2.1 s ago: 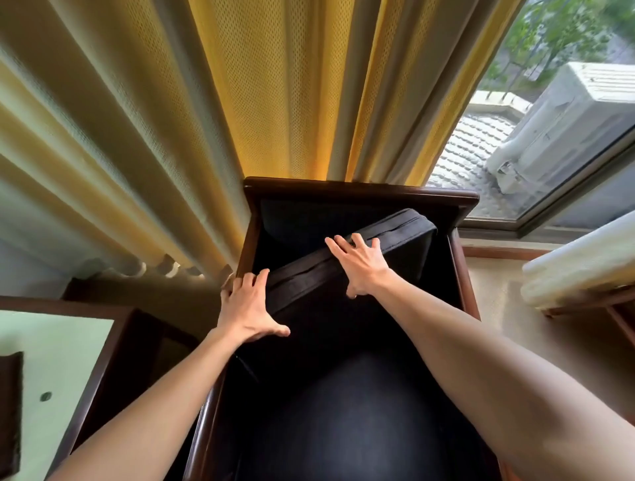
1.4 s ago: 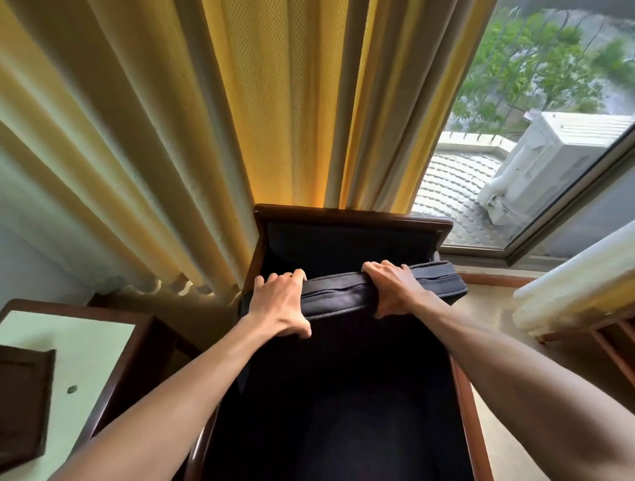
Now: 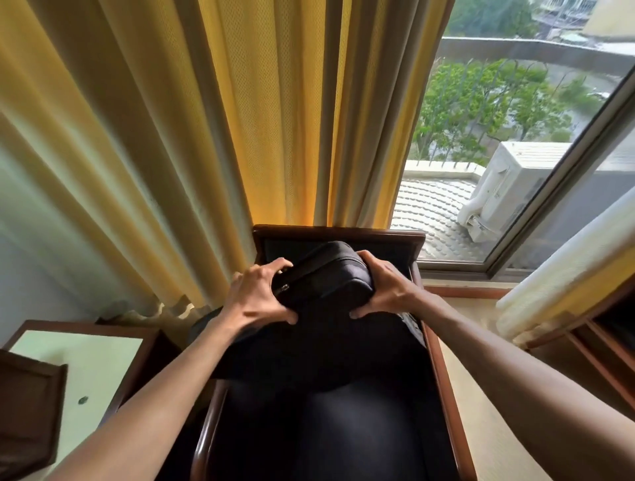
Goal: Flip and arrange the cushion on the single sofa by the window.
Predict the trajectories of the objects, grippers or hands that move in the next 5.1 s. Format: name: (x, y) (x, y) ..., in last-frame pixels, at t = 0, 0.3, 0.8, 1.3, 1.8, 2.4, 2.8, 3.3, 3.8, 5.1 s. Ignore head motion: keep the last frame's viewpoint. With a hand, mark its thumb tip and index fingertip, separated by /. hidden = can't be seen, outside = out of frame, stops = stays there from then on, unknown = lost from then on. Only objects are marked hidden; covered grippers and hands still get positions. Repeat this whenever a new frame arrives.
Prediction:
black zippered back cushion: (313, 327) (325, 348) (333, 342) (357, 344) (370, 334) (326, 325) (337, 355) (325, 346) (335, 302) (334, 276)
left hand: (297, 318)/(290, 265) (311, 357)/(305, 299) (276, 356)/(255, 304) (345, 323)/(335, 280) (323, 357)/(318, 310) (310, 311)/(326, 291) (328, 335)/(347, 310) (283, 318)/(304, 290) (302, 289)/(309, 262) (305, 275)/(307, 239)
right hand: (350, 316)/(350, 263) (403, 365)/(396, 317) (345, 357)/(341, 295) (393, 354)/(393, 291) (386, 336)/(389, 274) (388, 352)/(396, 294) (388, 378)/(399, 330) (359, 354)/(362, 320) (372, 296)/(368, 267) (367, 265)/(371, 237)

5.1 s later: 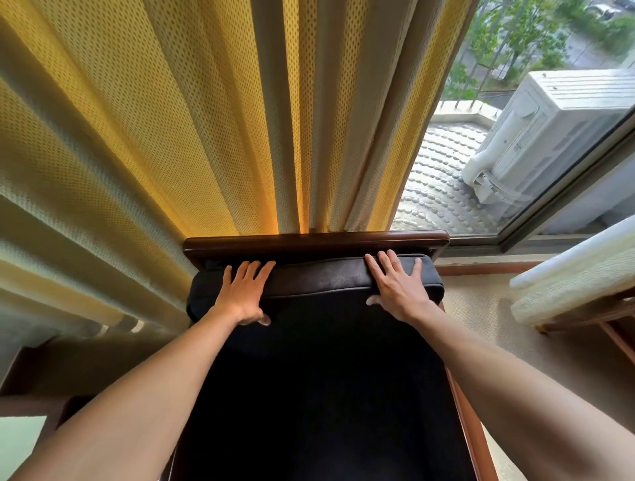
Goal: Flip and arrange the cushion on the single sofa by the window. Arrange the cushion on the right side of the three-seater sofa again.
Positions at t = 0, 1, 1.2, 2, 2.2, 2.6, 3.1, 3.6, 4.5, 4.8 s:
black zippered back cushion: (316, 309) (279, 313) (279, 313) hidden hidden hidden hidden hidden hidden hidden
right hand: (366, 296)/(369, 250) outside unknown

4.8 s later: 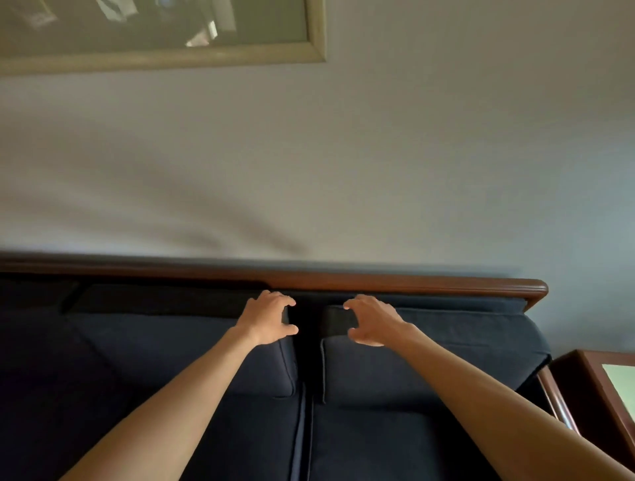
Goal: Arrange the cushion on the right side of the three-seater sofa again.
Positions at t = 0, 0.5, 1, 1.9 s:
dark grey back cushion: (189, 342) (189, 342) (199, 339) (204, 341)
left hand: (298, 326)/(295, 299) (139, 340)/(145, 286) (132, 342)/(142, 289) (141, 334)/(149, 291)
right hand: (352, 330)/(346, 304) (227, 338)/(235, 283) (238, 350)/(248, 296) (249, 343)/(260, 291)

